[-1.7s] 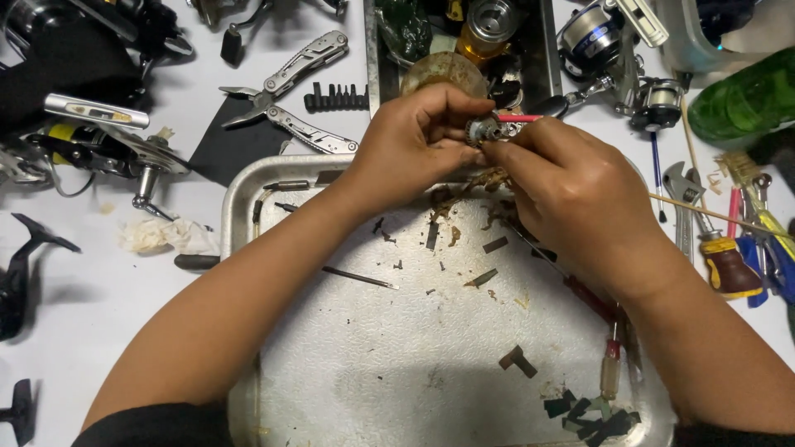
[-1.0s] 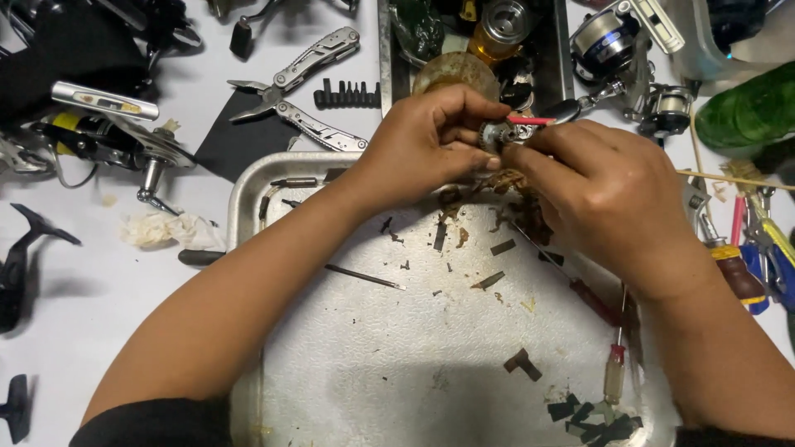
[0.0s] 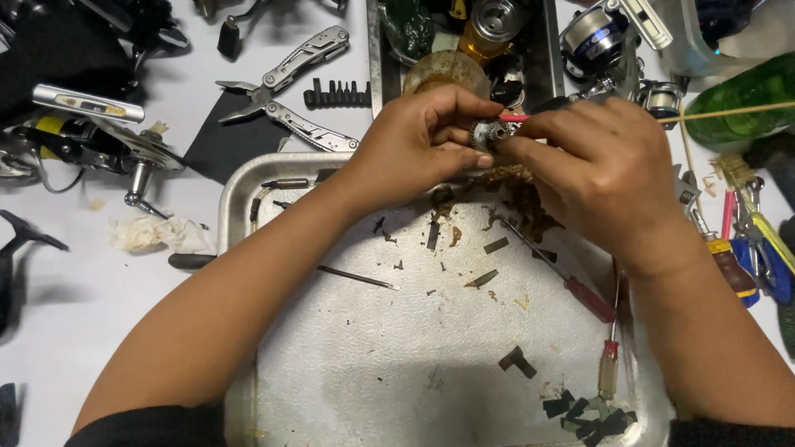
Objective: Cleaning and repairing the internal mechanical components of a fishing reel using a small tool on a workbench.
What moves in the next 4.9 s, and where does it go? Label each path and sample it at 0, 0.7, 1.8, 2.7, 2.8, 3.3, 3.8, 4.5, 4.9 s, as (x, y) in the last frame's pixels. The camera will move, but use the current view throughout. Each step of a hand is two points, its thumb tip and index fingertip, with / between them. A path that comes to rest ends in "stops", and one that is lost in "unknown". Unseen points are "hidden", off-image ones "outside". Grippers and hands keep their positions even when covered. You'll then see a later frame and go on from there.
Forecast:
long thin bamboo skewer: (671, 119) (663, 100) (673, 103) (676, 99) (674, 96) (676, 98) (676, 94) (674, 100) (673, 107)
left hand: (486, 165)/(498, 119) (487, 165)/(505, 117) (483, 162)/(504, 114) (483, 160)/(506, 115) (485, 163)/(506, 118) (482, 165)/(507, 121) (480, 166)/(512, 133) (476, 162)/(510, 125) (473, 159)/(508, 122)
right hand: (506, 140)/(508, 143) (510, 137)/(506, 142) (529, 126)/(522, 132) (539, 123)/(517, 121) (534, 129)/(520, 130) (536, 127)/(517, 124) (538, 127)/(517, 125) (528, 127)/(511, 122) (531, 144)/(517, 137)

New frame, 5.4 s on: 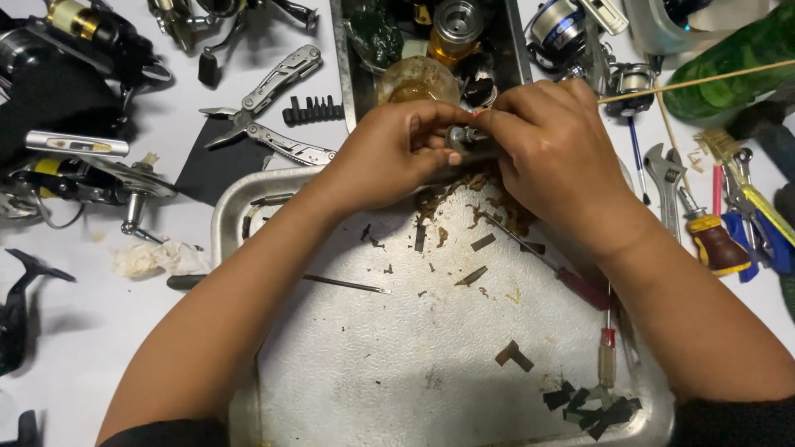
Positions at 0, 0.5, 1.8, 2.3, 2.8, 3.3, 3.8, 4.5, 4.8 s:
long thin bamboo skewer: (631, 94) (627, 113) (634, 119) (633, 113) (637, 105) (631, 104) (630, 114) (628, 122) (627, 123)
left hand: (453, 164)/(475, 123) (447, 159)/(468, 121) (458, 159)/(454, 125) (454, 157)/(453, 122) (450, 158)/(463, 114) (453, 162)/(468, 114) (463, 164)/(461, 120) (465, 163)/(461, 128) (467, 161)/(458, 126)
right hand: (498, 132)/(477, 118) (494, 138)/(479, 125) (494, 134)/(482, 121) (492, 142)/(478, 122) (490, 127)/(480, 114) (485, 121)/(475, 111) (495, 133)/(481, 118) (499, 146)/(481, 131) (491, 146)/(478, 134)

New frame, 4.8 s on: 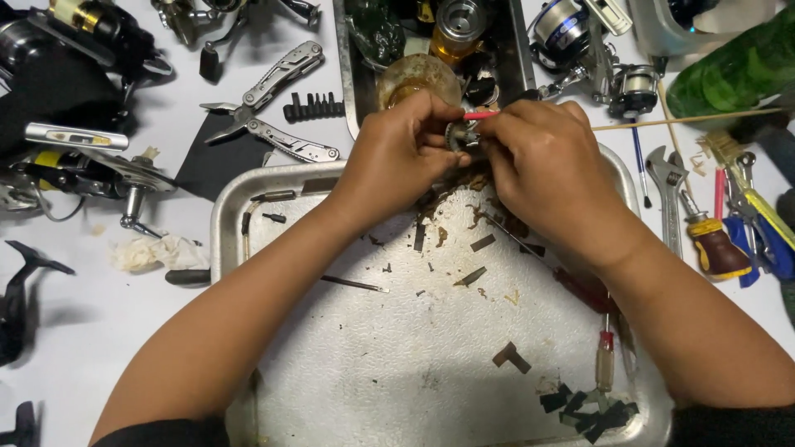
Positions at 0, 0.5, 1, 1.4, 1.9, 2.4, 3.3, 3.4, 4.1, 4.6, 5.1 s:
small metal reel gear with shaft: (461, 135) (458, 133) (458, 132) (456, 132) (457, 131) (457, 129) (465, 141) (462, 144) (454, 145) (453, 135) (460, 154)
long thin bamboo skewer: (629, 125) (627, 130) (627, 126) (624, 126) (627, 121) (630, 112) (622, 73) (614, 74) (600, 78) (611, 83) (683, 95)
left hand: (467, 161)/(459, 126) (463, 159)/(455, 123) (472, 163)/(450, 129) (468, 158)/(451, 123) (470, 158)/(455, 121) (462, 160)/(455, 126) (467, 168)/(468, 128) (468, 171)/(471, 127) (453, 165)/(472, 113) (460, 174)/(467, 114) (456, 183)/(473, 150)
right hand: (492, 146)/(479, 134) (490, 149)/(478, 135) (488, 144)/(478, 134) (488, 141)/(477, 131) (490, 142)/(477, 131) (488, 136)/(478, 123) (494, 118)/(479, 118) (489, 126)/(477, 125) (501, 130)/(483, 129) (506, 127)/(497, 126) (531, 139)/(534, 135)

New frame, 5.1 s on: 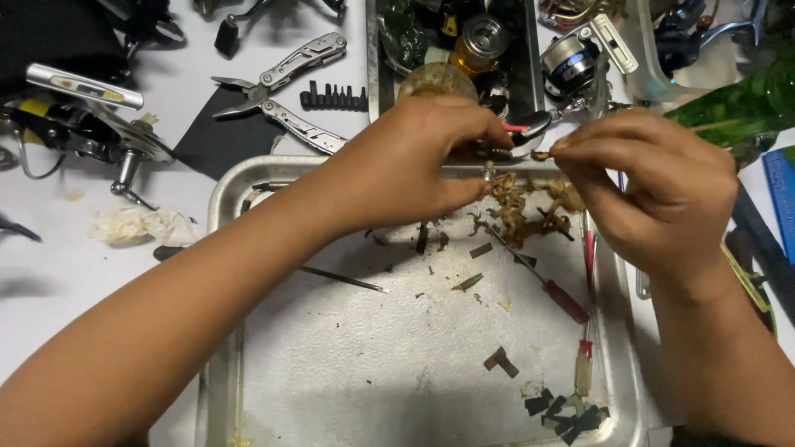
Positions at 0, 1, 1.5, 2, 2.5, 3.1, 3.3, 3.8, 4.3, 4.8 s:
small metal reel gear with shaft: (489, 159) (454, 255) stops
long thin bamboo skewer: (702, 128) (594, 241) (572, 237) (571, 247) (570, 247) (575, 250) (576, 254) (579, 246) (611, 249) (583, 243)
left hand: (483, 186)/(503, 157) (459, 277)/(451, 251) stops
right hand: (557, 152)/(562, 149) (492, 263)/(479, 251) (469, 262)/(464, 254) (471, 269)/(463, 258) (471, 269)/(462, 260) (471, 264)/(460, 259) (470, 270)/(466, 260) (472, 267)/(467, 259) (494, 260)/(499, 254) (477, 267)/(471, 255)

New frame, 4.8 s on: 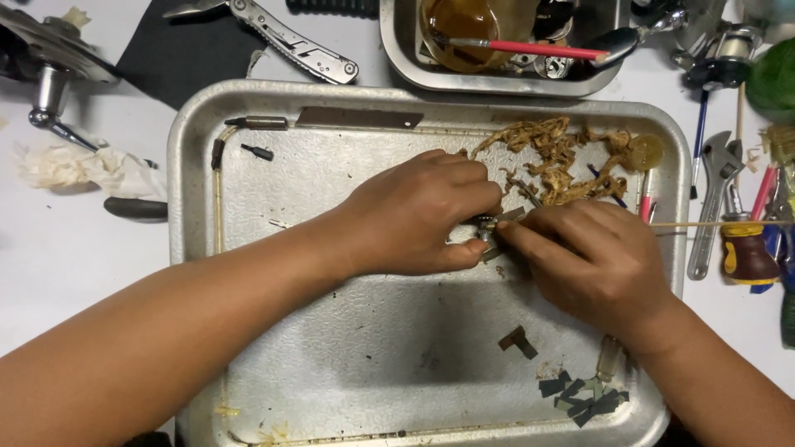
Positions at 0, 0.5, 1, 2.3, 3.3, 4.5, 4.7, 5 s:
long thin bamboo skewer: (661, 223) (654, 227) (680, 235) (659, 244) (656, 257) (657, 225) (653, 224) (653, 233)
left hand: (485, 247)/(482, 221) (481, 243)/(481, 223) (479, 240)/(479, 222) (484, 242)/(498, 221) (483, 241)/(483, 225) stops
right hand: (509, 239)/(505, 225) (496, 245)/(496, 229) (531, 236)/(524, 223) (509, 234)/(505, 222) (508, 243)/(500, 227) (507, 249)/(506, 232) (509, 241)/(503, 224) (506, 235)/(497, 220)

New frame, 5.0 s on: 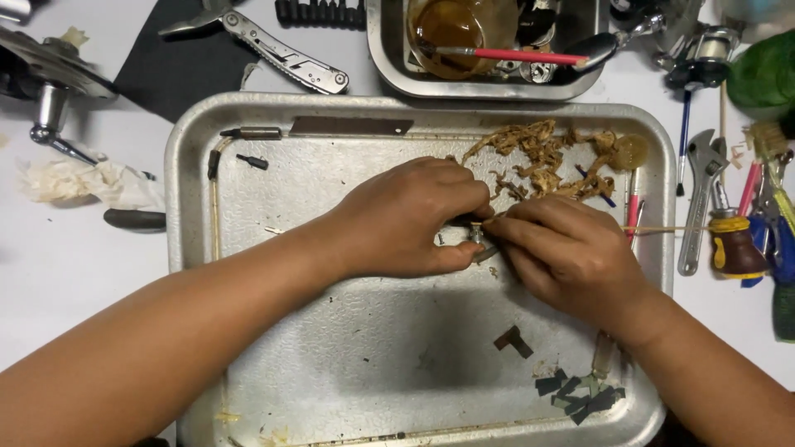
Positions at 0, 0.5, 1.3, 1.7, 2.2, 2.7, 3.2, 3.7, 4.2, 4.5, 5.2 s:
small metal reel gear with shaft: (476, 231) (477, 229) (470, 201) (467, 212) (466, 218) (474, 218) (483, 218) (491, 218) (487, 228) (486, 237) (483, 231)
long thin bamboo skewer: (638, 231) (653, 238) (693, 215) (697, 221) (682, 227) (685, 232) (691, 237) (709, 236) (686, 232) (662, 235) (647, 249)
left hand: (480, 251)/(475, 229) (476, 250)/(475, 225) (477, 221)/(503, 187) (496, 233)/(510, 191) (502, 225)/(503, 209) (506, 223)/(506, 216) (509, 225)/(512, 214) (489, 247)/(546, 156) (489, 262)/(525, 197) (489, 263)/(515, 215) (495, 259)/(488, 224)
right hand: (497, 237)/(488, 223) (514, 237)/(506, 221) (537, 213)/(531, 202) (541, 217)/(532, 207) (530, 221)/(526, 216) (526, 222)/(523, 207) (525, 221)/(524, 211) (557, 210)/(548, 201) (541, 228)/(532, 219) (519, 243)/(515, 230) (500, 243)/(502, 233)

